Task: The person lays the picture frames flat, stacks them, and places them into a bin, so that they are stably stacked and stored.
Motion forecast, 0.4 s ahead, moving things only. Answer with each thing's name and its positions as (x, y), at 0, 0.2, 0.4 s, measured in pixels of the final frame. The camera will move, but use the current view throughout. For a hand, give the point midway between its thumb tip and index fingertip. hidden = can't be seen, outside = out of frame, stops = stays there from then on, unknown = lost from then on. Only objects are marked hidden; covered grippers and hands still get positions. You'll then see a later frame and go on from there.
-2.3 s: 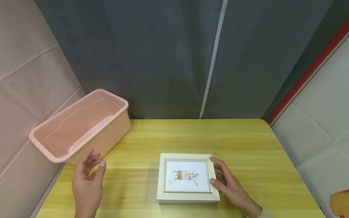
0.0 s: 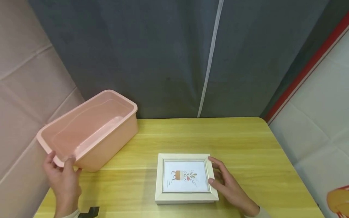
pink plastic bin: (90, 129) (98, 130) (107, 130)
left hand: (59, 154) (66, 155) (75, 154)

